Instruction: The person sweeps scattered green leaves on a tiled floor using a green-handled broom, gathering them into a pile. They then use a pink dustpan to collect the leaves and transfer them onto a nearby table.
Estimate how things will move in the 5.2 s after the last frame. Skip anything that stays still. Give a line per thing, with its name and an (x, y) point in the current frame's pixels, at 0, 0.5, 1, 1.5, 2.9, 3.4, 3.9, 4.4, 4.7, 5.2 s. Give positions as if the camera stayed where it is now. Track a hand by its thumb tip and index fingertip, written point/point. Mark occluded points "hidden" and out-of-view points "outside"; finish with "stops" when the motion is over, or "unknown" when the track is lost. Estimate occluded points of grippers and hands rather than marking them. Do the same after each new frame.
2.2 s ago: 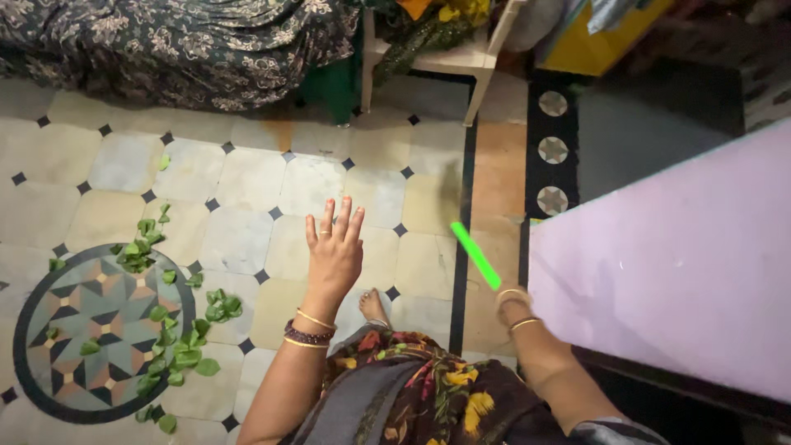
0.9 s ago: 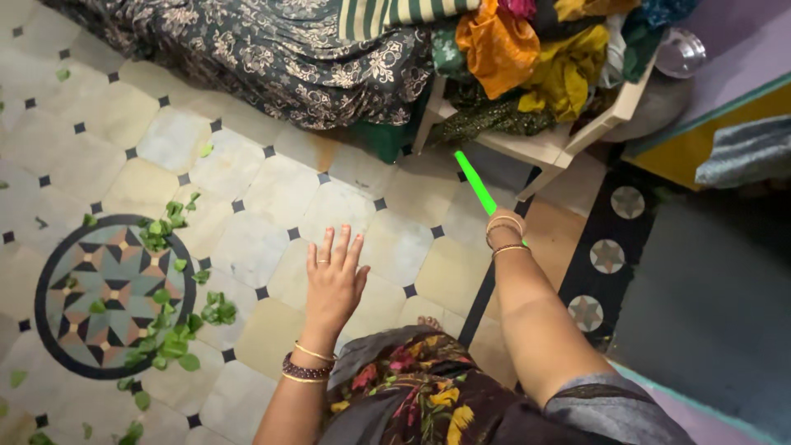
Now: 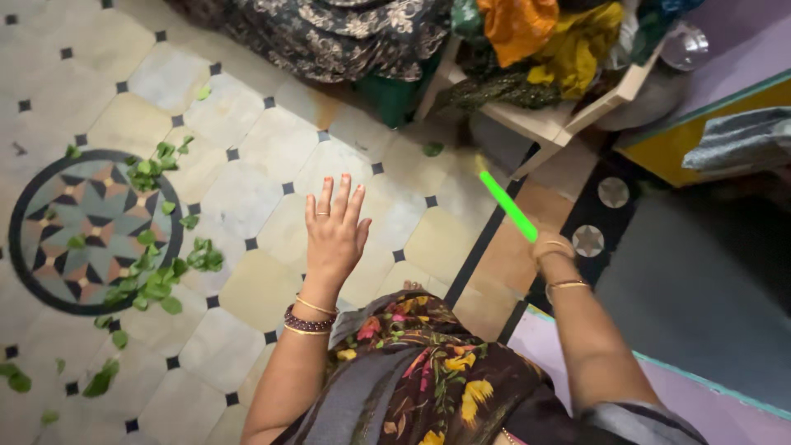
green-handled broom: (498, 193) (353, 213) (321, 252) (264, 206) (303, 93) (228, 118) (173, 176) (133, 207) (203, 228) (90, 121)
green leaves: (156, 266) (156, 266) (156, 266) (156, 266) (156, 266) (156, 266) (156, 266) outside outside outside
left hand: (369, 222)/(360, 188) (278, 274)/(253, 245) (158, 353)/(108, 344) (116, 392)/(61, 389) (152, 197)/(114, 175) (119, 211)/(80, 193) (47, 239)/outside outside outside (4, 266)/outside
right hand: (535, 252)/(538, 248) (414, 256)/(422, 246) (367, 299)/(371, 292) (328, 264)/(338, 246) (314, 140)/(331, 138) (297, 154)/(306, 140) (225, 203)/(236, 196) (234, 197)/(223, 176) (246, 172)/(232, 168) (158, 114)/(162, 101)

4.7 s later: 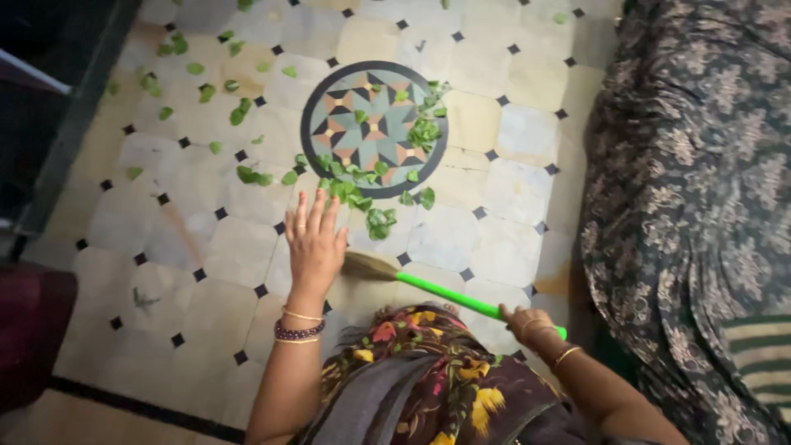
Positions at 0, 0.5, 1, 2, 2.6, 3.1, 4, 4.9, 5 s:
green-handled broom: (435, 289) (497, 163) (502, 251) (385, 270) (464, 150) (314, 267) (349, 179) (296, 168) (315, 151)
green leaves: (358, 185) (390, 153) (430, 131) (390, 137) (402, 105) (398, 108) (362, 119) (338, 76) (345, 72)
left hand: (346, 226)/(335, 195) (385, 241)/(373, 212) (412, 228)/(401, 199) (343, 264)/(318, 241) (304, 297)/(275, 278) (274, 304)/(245, 287) (190, 363)/(156, 354) (103, 279)/(76, 263) (95, 269)/(67, 253)
right hand: (507, 323)/(502, 301) (527, 217)/(538, 212) (583, 291)/(577, 269) (460, 269)/(456, 250) (467, 203)/(488, 212) (386, 272)/(391, 259) (381, 250)/(365, 234) (321, 207)/(334, 215) (327, 194)/(339, 199)

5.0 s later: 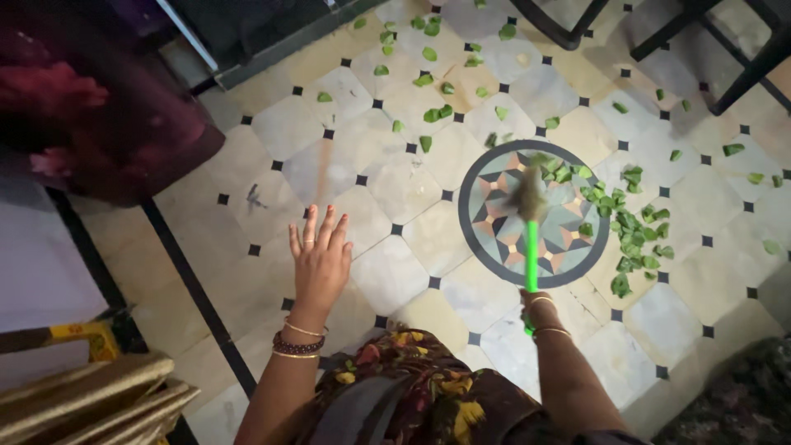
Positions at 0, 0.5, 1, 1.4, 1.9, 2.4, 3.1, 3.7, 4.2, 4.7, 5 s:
green-handled broom: (531, 242) (446, 196) (372, 198) (455, 186) (304, 141) (343, 147) (293, 88) (396, 95) (428, 72) outside outside
green leaves: (615, 205) (611, 200) (611, 200) (591, 193) (594, 190) (594, 190) (594, 190) outside outside outside outside
left hand: (351, 246)/(344, 219) (329, 230)/(320, 201) (284, 204)/(280, 173) (243, 165)/(239, 134) (196, 149)/(189, 118) (170, 148)/(162, 121) (227, 75)/(229, 49) (271, 15)/outside outside outside outside
right hand: (511, 284)/(516, 295) (444, 265)/(459, 269) (390, 249)/(399, 252) (429, 230)/(437, 229) (319, 205)/(331, 209) (336, 182)/(343, 195) (303, 141)/(315, 144) (383, 137)/(388, 149) (382, 111)/(392, 122) (292, 24)/(302, 36) (311, 15)/(317, 29)

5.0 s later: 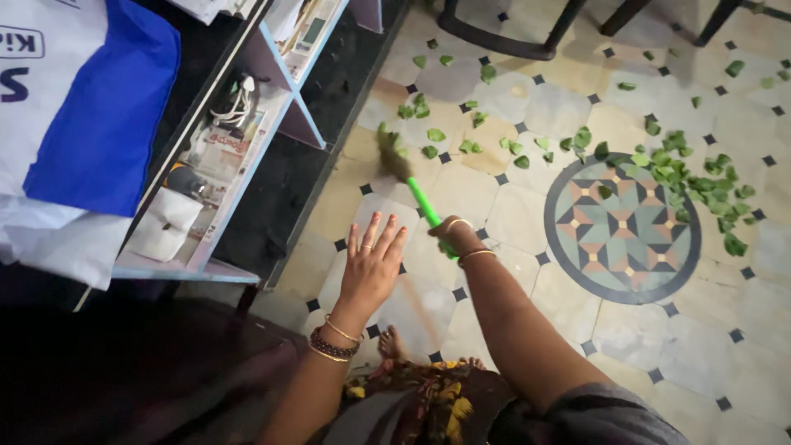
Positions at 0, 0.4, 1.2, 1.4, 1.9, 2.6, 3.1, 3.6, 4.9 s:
green-handled broom: (419, 195) (516, 195) (414, 141) (467, 148) (578, 154) (422, 103) (501, 89) (429, 5) outside
green leaves: (682, 176) (653, 164) (657, 91) (660, 68) (688, 58) outside outside (657, 138) (657, 138)
left hand: (401, 257)/(404, 229) (381, 233)/(385, 205) (397, 174)/(403, 146) (417, 153)/(424, 124) (459, 110)/(472, 80) (430, 43)/(445, 22) (392, 4)/outside outside outside
right hand: (428, 233)/(438, 241) (496, 221)/(504, 234) (415, 179)/(421, 190) (461, 185)/(464, 196) (540, 182)/(549, 194) (428, 143)/(433, 147) (471, 122)/(478, 131) (429, 46)/(430, 54) (454, 27)/(455, 38)

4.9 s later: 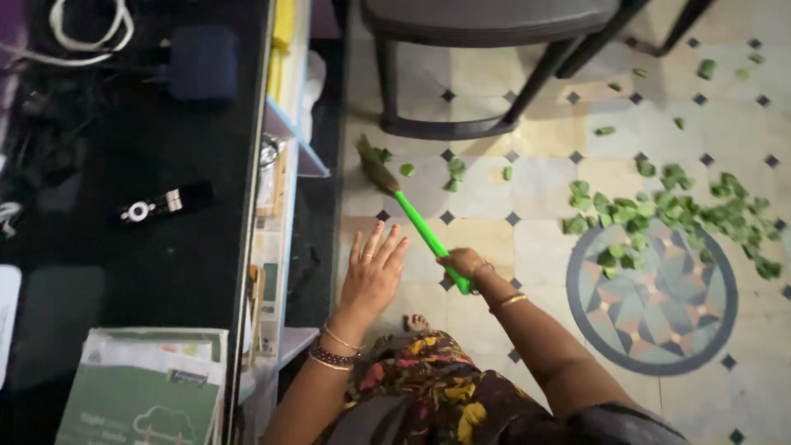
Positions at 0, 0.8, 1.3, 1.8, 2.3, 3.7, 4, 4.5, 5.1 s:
green-handled broom: (413, 215) (501, 264) (538, 269) (622, 292) (700, 313) (670, 175) (732, 148) (727, 93) outside
green leaves: (670, 210) (670, 210) (736, 233) (770, 234) (782, 238) outside outside outside outside
left hand: (402, 266)/(407, 240) (455, 296)/(471, 270) (532, 285)/(554, 263) (616, 278)/(646, 258) (659, 279)/(698, 265) (710, 132)/(749, 110) (723, 107)/(758, 85) (768, 70)/outside outside
right hand: (438, 257)/(442, 263) (498, 348)/(513, 328) (541, 348)/(547, 346) (603, 387)/(620, 386) (700, 372)/(698, 371) (656, 225)/(661, 241) (680, 192)/(678, 208) (707, 138)/(709, 152) outside

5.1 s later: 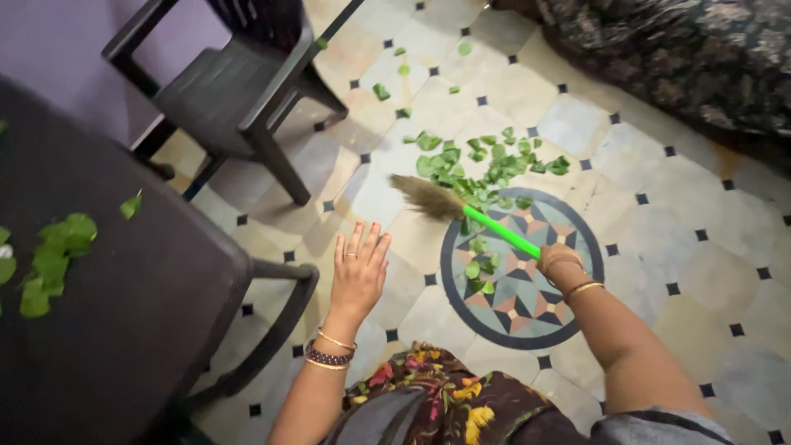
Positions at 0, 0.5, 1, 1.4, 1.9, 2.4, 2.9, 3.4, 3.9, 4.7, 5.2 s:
green-handled broom: (484, 221) (501, 228) (516, 232) (505, 204) (436, 327) (429, 168) (504, 265) (442, 136) (465, 269) (429, 201) (465, 148)
green leaves: (484, 167) (485, 145) (457, 135) (427, 121) (432, 119) (431, 115) (431, 100) (422, 57) (402, 57) (401, 33) (439, 46)
left hand: (387, 264)/(388, 236) (403, 235)/(409, 208) (372, 212)/(383, 186) (356, 211)/(367, 186) (377, 213)/(392, 190) (346, 210)/(358, 186) (361, 201)/(373, 178) (366, 197)/(377, 174) (369, 197)/(380, 171) (356, 187)/(363, 160) (411, 179)/(423, 154)
right hand: (538, 259)/(540, 252) (566, 304)/(575, 290) (573, 275)/(577, 278) (519, 320)/(540, 319) (424, 391)/(431, 398) (413, 238)/(428, 235) (466, 305)/(478, 310) (434, 208)/(449, 207) (439, 329)/(450, 335) (441, 270)/(453, 254) (495, 241)/(499, 228)

